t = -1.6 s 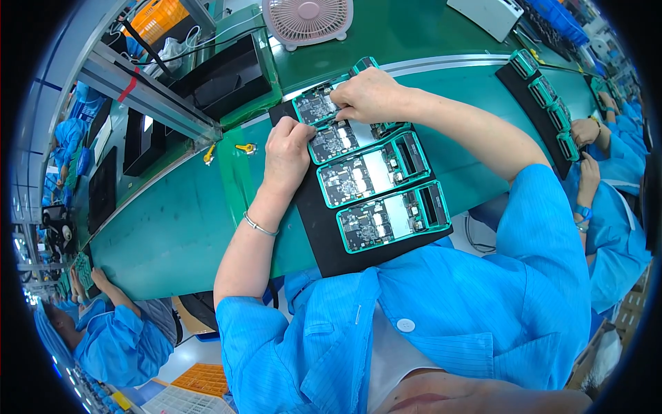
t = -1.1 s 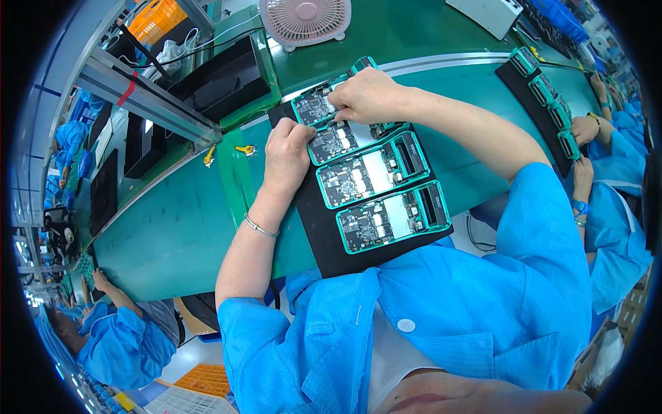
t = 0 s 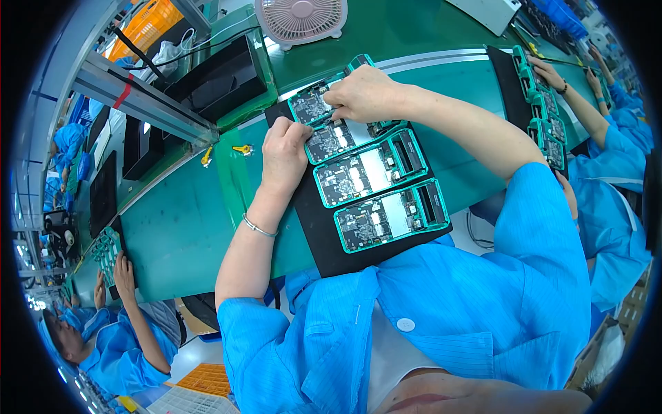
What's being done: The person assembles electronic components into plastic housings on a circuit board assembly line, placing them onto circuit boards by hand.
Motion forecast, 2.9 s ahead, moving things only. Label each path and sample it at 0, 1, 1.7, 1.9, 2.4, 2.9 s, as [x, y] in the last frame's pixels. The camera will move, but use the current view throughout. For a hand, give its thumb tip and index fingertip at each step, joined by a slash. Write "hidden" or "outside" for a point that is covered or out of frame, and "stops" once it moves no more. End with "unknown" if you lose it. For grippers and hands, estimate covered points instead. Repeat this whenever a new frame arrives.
metal tweezers: [328, 116] [328, 115] [328, 115] [328, 115] [341, 122] [345, 150]
small green pry stick: [313, 126] [314, 125] [314, 125] [313, 124] [320, 147] [329, 161]
left hand: [306, 135]/[307, 133] [307, 133]/[306, 131] [306, 133]/[307, 131] [305, 134]/[306, 132] [312, 153]/[312, 150] [317, 169]/[321, 166]
right hand: [339, 119]/[344, 104] [338, 119]/[346, 105] [338, 118]/[346, 105] [338, 118]/[346, 104] [348, 129]/[359, 114] [355, 149]/[368, 135]

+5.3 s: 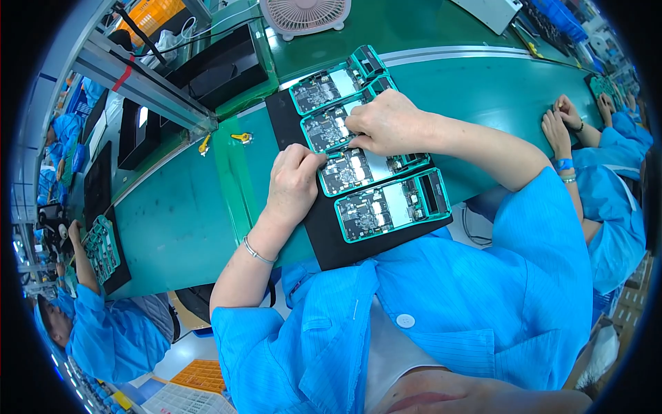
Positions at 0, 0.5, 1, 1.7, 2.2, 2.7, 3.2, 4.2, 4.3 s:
metal tweezers: [345, 144] [347, 144] [346, 144] [347, 143] [347, 144] [347, 144] [371, 184] stops
small green pry stick: [330, 154] [331, 154] [331, 153] [331, 152] [332, 153] [337, 159] [349, 191] [353, 196] [354, 197]
left hand: [315, 166]/[321, 161] [316, 166]/[322, 160] [316, 166]/[322, 160] [316, 165]/[322, 159] [318, 165]/[324, 159] [320, 165]/[327, 162] [333, 200]/[342, 193] unknown
right hand: [355, 143]/[365, 129] [356, 144]/[364, 131] [356, 143]/[364, 131] [357, 144]/[362, 131] [358, 145]/[363, 132] [360, 146]/[365, 132] [383, 183]/[397, 172] [383, 189]/[395, 178] [382, 188]/[393, 178]

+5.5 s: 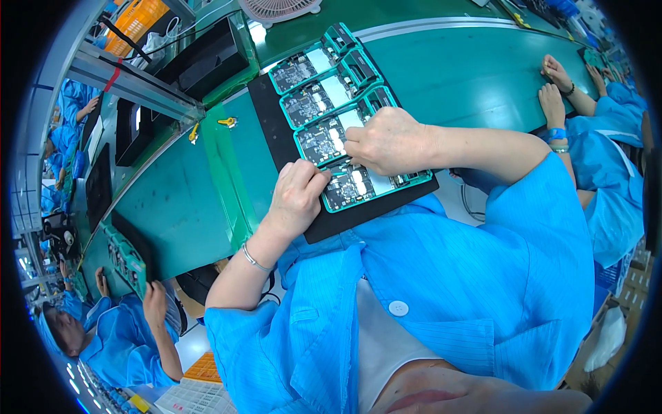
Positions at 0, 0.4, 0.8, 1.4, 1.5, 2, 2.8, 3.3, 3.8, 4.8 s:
black tray with four green housings: [337, 122] [337, 122] [338, 134] [431, 84] [449, 81] [495, 81] stops
black tray with four green housings: [128, 257] [128, 257] [128, 257] [128, 257] [128, 257] [128, 257] [159, 241] [202, 244] [286, 174] [299, 155]
metal tweezers: [343, 160] [395, 83] [384, 93] [465, 51] [480, 51] [366, 61] [214, 161] [260, 151] [331, 96] [309, 68]
small green pry stick: [331, 171] [300, 171] [288, 189] [341, 173] [346, 178] [254, 211] [169, 244] [192, 242] [239, 181] [250, 102]
left hand: [320, 184]/[327, 177] [291, 181]/[293, 172] [284, 198]/[284, 177] [338, 180]/[345, 160] [339, 183]/[344, 162] [259, 207]/[256, 185] [174, 240]/[172, 245] [200, 241]/[197, 234] [250, 181]/[244, 186] [244, 108]/[244, 102]
right hand: [357, 162]/[365, 150] [383, 99]/[390, 87] [375, 104]/[378, 95] [465, 65]/[466, 67] [478, 60]/[483, 62] [365, 55]/[373, 70] [205, 174]/[213, 179] [248, 166]/[248, 169] [318, 107]/[325, 112] [317, 67]/[318, 66]

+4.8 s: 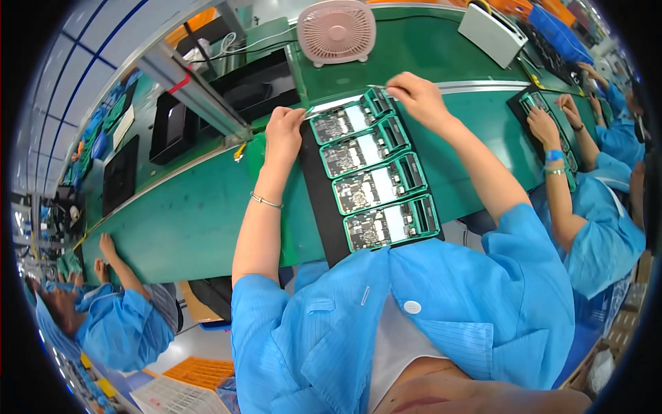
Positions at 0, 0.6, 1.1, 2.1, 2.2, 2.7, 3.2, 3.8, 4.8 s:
metal tweezers: [381, 88] [340, 105] [338, 110] [336, 111] [336, 111] [345, 137] stops
small green pry stick: [308, 112] [320, 119] [323, 118] [323, 120] [324, 120] [326, 140] [330, 145] [333, 150] [335, 149]
left hand: [301, 116]/[301, 111] [315, 125]/[313, 121] [318, 126]/[316, 124] [316, 126]/[317, 124] [317, 126]/[316, 124] [320, 143]/[319, 141] [324, 150]/[323, 148] [322, 157]/[326, 154] [322, 155]/[325, 154]
right hand: [390, 89]/[390, 88] [339, 110]/[350, 101] [343, 112]/[351, 103] [342, 113]/[352, 103] [343, 113]/[353, 103] [355, 133]/[361, 122] [352, 146]/[356, 134] stops

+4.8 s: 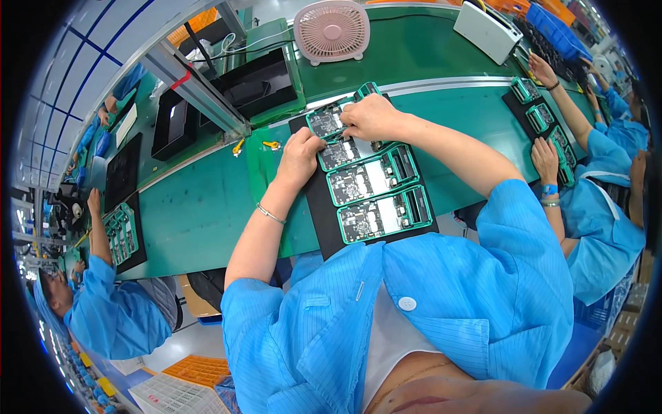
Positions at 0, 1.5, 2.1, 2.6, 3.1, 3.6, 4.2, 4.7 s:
metal tweezers: [338, 134] [352, 164] [352, 164] [352, 164] [355, 166] [364, 200] stops
small green pry stick: [329, 141] [340, 172] [340, 172] [341, 172] [344, 180] [351, 207] stops
left hand: [318, 146]/[320, 145] [328, 180]/[331, 176] [327, 180]/[332, 177] [328, 181]/[333, 176] [330, 185]/[335, 182] [337, 214]/[344, 208] stops
right hand: [348, 135]/[353, 124] [360, 164]/[369, 153] [361, 165]/[369, 154] [361, 167]/[369, 156] [363, 168]/[374, 158] [373, 200]/[388, 192] stops

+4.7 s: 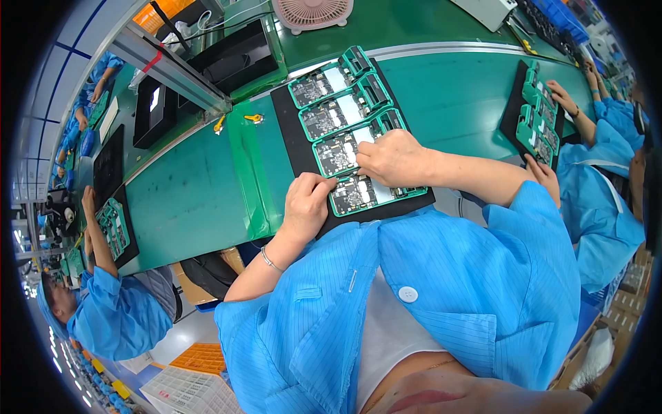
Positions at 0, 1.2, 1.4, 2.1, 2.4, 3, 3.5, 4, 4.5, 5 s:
black tray with four green housings: [349, 136] [381, 134] [439, 116] [496, 99] stops
metal tweezers: [352, 171] [463, 118] [513, 124] [412, 148] [379, 148] [308, 124] [313, 124] [316, 124] [321, 110] [324, 104]
small green pry stick: [340, 179] hidden hidden hidden hidden hidden hidden hidden [293, 163] [314, 129]
left hand: [325, 190]/[332, 184] [315, 187]/[312, 135] [374, 155]/[377, 106] [381, 156]/[387, 138] [318, 240]/[323, 230] [297, 266]/[299, 261] [302, 268]/[304, 264] [300, 251]/[302, 248] [293, 174]/[293, 166] [319, 128]/[309, 129]
right hand: [365, 172]/[375, 164] [459, 120]/[460, 126] [512, 126]/[510, 134] [413, 150]/[416, 161] [377, 152]/[385, 161] [314, 127]/[327, 136] [320, 129]/[333, 137] [322, 130]/[334, 138] [330, 113]/[338, 126] [330, 106]/[337, 121]

